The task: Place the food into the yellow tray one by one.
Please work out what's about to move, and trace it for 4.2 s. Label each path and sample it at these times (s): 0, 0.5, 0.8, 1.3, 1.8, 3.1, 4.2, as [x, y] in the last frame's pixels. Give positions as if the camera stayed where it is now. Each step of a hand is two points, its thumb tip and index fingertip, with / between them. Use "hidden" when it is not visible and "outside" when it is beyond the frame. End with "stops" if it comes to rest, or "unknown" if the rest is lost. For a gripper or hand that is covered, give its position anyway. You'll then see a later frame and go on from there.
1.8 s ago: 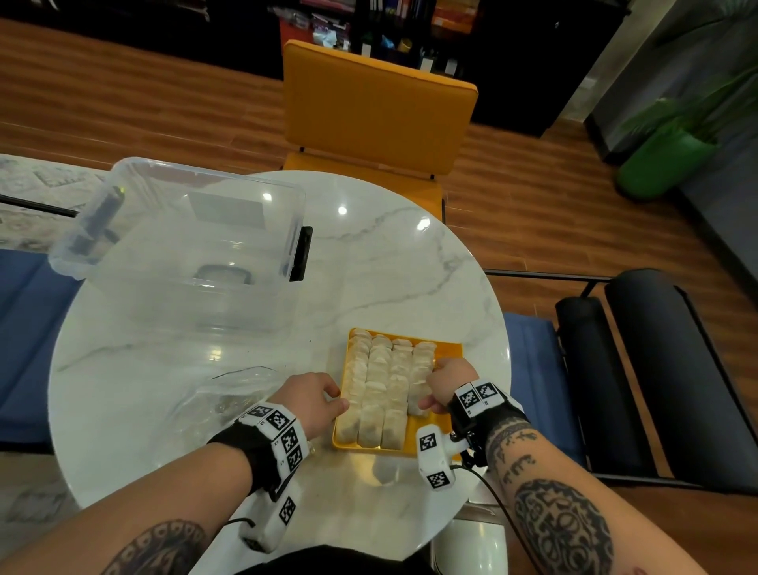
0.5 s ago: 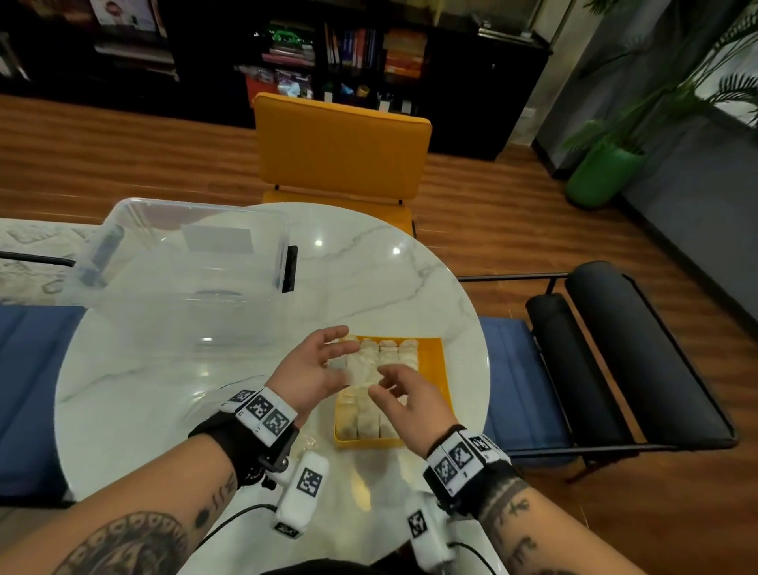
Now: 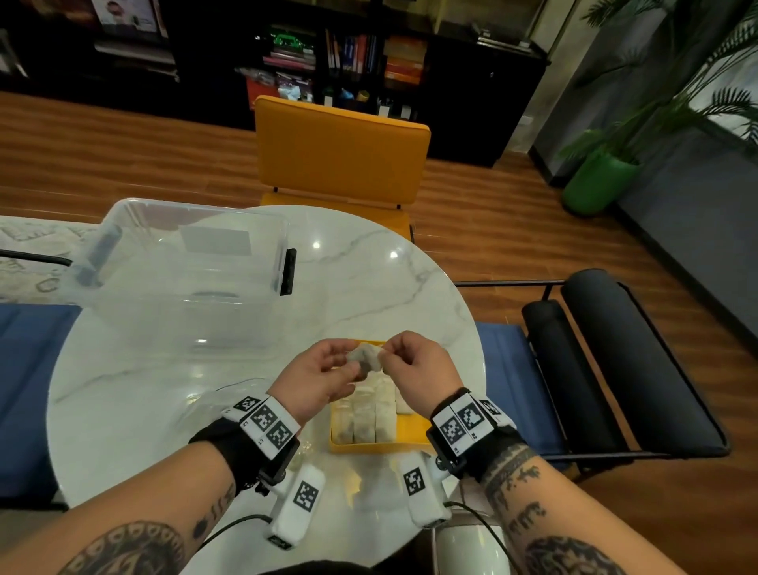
clear plastic bag: [217, 409] [217, 409] [217, 409] [217, 409] [217, 409] [255, 427] [257, 423]
pale dumpling: [366, 357] [387, 355] [410, 405] [406, 410] stops
left hand: [356, 370]/[356, 347] [347, 371]/[347, 368] [338, 396]/[327, 381] [338, 409]/[329, 383] [340, 410]/[329, 384] [240, 433]/[241, 419] [271, 435]/[274, 401]
right hand: [382, 353]/[384, 358] [394, 347]/[393, 347] [415, 391]/[412, 391] [420, 393]/[410, 394] [411, 392]/[407, 383] [368, 430]/[372, 442] [362, 429]/[370, 440]

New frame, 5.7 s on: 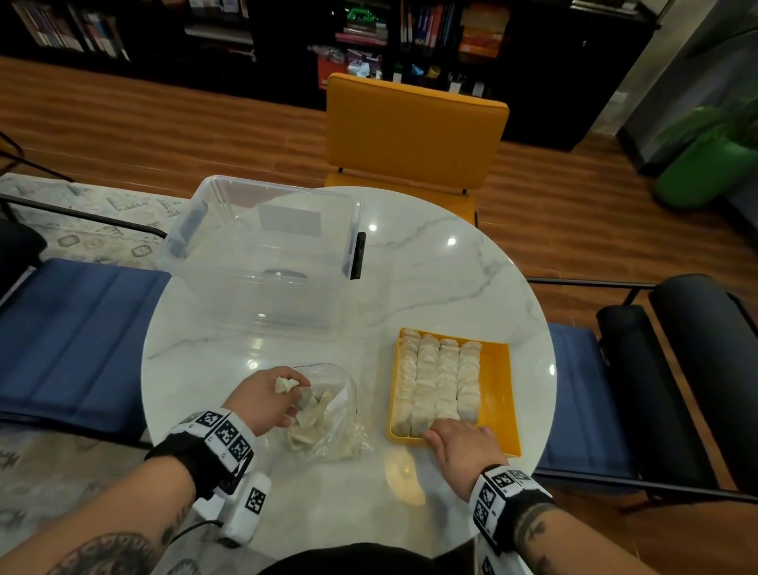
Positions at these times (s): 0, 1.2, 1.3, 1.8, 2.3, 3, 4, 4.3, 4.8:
clear plastic bag: [320, 413] [298, 387] stops
pale dumpling: hidden [459, 351] [468, 365] [474, 416] [468, 415] [472, 416] [472, 416] [472, 416] hidden
pale dumpling: hidden hidden hidden hidden hidden [428, 375] [459, 367] [482, 386] [472, 428]
pale dumpling: [285, 385] [421, 341] [432, 344] [388, 374] [387, 377] [398, 350] [427, 371] [395, 365] [387, 380]
left hand: [293, 391]/[307, 391] [451, 356]/[444, 352] [460, 360]/[454, 353] [406, 384]/[391, 370] [404, 385]/[393, 369] [423, 363]/[418, 356] [457, 384]/[452, 381] [415, 365]/[401, 373] [403, 387]/[389, 376]
right hand: [428, 429]/[431, 439] [454, 357]/[458, 343] [463, 352]/[462, 345] [488, 409]/[475, 408] [480, 399]/[471, 396] [459, 357]/[461, 353] [457, 372]/[460, 366] [489, 376]/[487, 375] [484, 418]/[475, 416]

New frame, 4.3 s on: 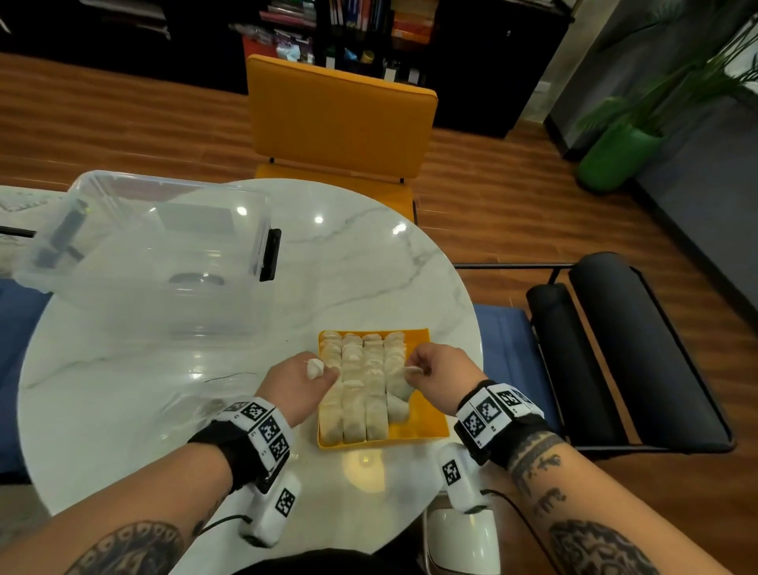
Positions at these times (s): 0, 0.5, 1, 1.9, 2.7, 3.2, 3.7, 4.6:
clear plastic bag: [201, 407] [201, 407] [201, 407] [201, 407] [201, 407] [201, 407] [201, 407] [239, 425]
pale dumpling: [402, 382] [399, 422] [396, 422] hidden [399, 419] stops
pale dumpling: [315, 369] [311, 384] [309, 384] [360, 395] [416, 352] [412, 346] stops
left hand: [335, 367]/[322, 376] [327, 390]/[314, 380] [329, 392]/[311, 378] [367, 404]/[369, 356] [327, 376]/[316, 355] [327, 379]/[316, 354] [329, 374]/[314, 352] [249, 442]/[252, 395]
right hand: [409, 371]/[408, 369] [411, 411]/[404, 410] [406, 404]/[403, 394] [358, 394]/[372, 392] [418, 342]/[417, 341] [416, 337]/[417, 335] [394, 343]/[399, 341] [349, 442]/[352, 442]

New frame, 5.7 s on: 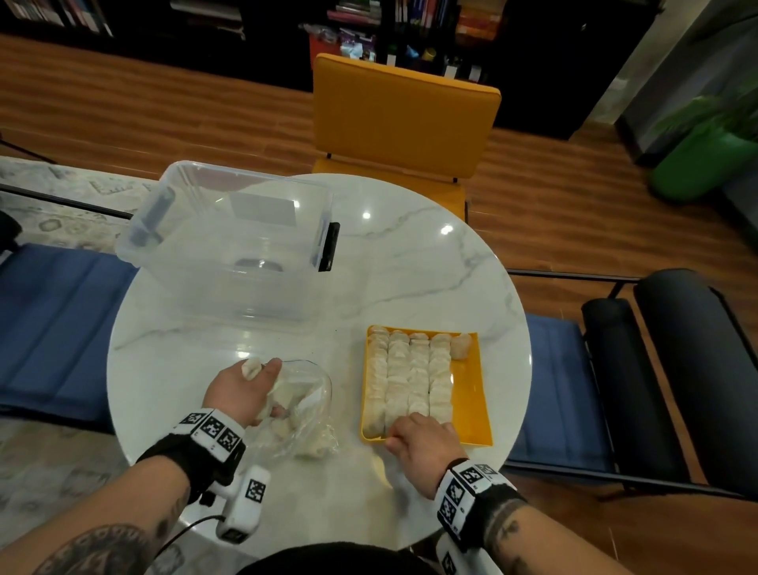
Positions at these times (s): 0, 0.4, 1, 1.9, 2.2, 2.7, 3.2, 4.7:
clear plastic bag: [294, 411] [301, 411] [278, 387] stops
pale dumpling: hidden hidden [401, 342] [441, 343] [453, 347] [445, 371] [470, 352] hidden
pale dumpling: [251, 368] [253, 366] [368, 321] [381, 333] [388, 339] [409, 362] [373, 338] [391, 318]
left hand: [279, 359]/[270, 381] [280, 352]/[278, 371] [395, 306]/[395, 326] [399, 321]/[407, 340] [413, 333]/[413, 350] [441, 373]/[432, 368] [392, 343]/[382, 339] [421, 311]/[415, 323]
right hand: [388, 434]/[391, 435] [387, 436]/[390, 437] [402, 341]/[415, 341] [444, 342]/[455, 345] [449, 356]/[453, 334] [440, 379]/[447, 367] [468, 346]/[469, 343] [418, 350]/[418, 336]

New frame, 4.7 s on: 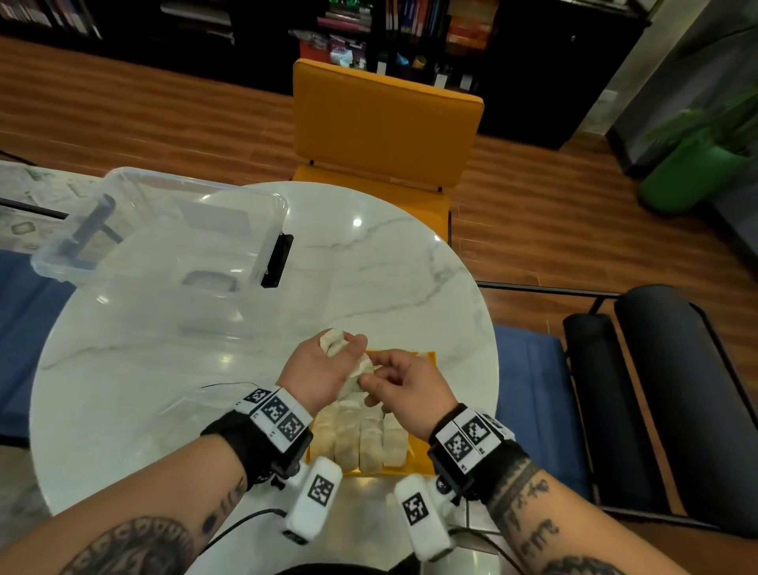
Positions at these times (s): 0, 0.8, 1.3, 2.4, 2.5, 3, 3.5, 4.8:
pale dumpling: [361, 368] [389, 394] [414, 388] [416, 386] [417, 389] hidden hidden hidden
pale dumpling: hidden hidden hidden hidden hidden [378, 366] [399, 363] [416, 396]
pale dumpling: [333, 341] [362, 377] [331, 372] [308, 379] [307, 371] [343, 344] [348, 365] [308, 386]
left hand: [365, 335]/[361, 347] [395, 385]/[389, 392] [354, 373]/[351, 381] [324, 383]/[310, 370] [326, 372]/[314, 377] [368, 328]/[369, 356] [385, 378]/[377, 369] [321, 394]/[311, 376]
right hand: [361, 377]/[362, 362] [395, 383]/[399, 360] [426, 380]/[429, 380] [428, 373]/[425, 366] [421, 367]/[420, 362] [375, 368]/[381, 377] [414, 359]/[416, 366] [420, 381]/[421, 374]

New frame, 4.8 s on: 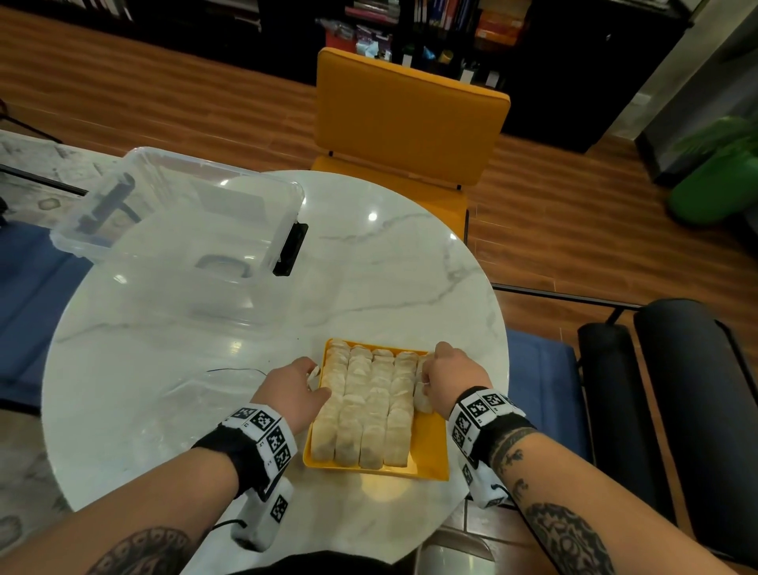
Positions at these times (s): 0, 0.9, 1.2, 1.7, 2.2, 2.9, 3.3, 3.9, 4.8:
pale dumpling: hidden [349, 381] [375, 377] [401, 371] [408, 371] [403, 407] [424, 410] [422, 407] hidden
pale dumpling: [314, 377] [338, 348] [366, 342] [358, 348] [357, 342] [378, 383] [328, 359] [322, 368] [382, 391]
left hand: [327, 386]/[318, 367] [351, 352]/[356, 358] [375, 359]/[388, 349] [396, 376]/[380, 359] [387, 365]/[366, 357] [405, 413]/[382, 398] [347, 367]/[327, 371] [331, 381]/[318, 378] [406, 412]/[400, 404]
right hand: [427, 381]/[429, 374] [376, 395]/[380, 383] [376, 375]/[390, 362] [395, 375]/[402, 347] [397, 378]/[415, 377] [399, 405]/[397, 393] [435, 404]/[428, 400] [433, 395]/[427, 389] [392, 383]/[395, 384]

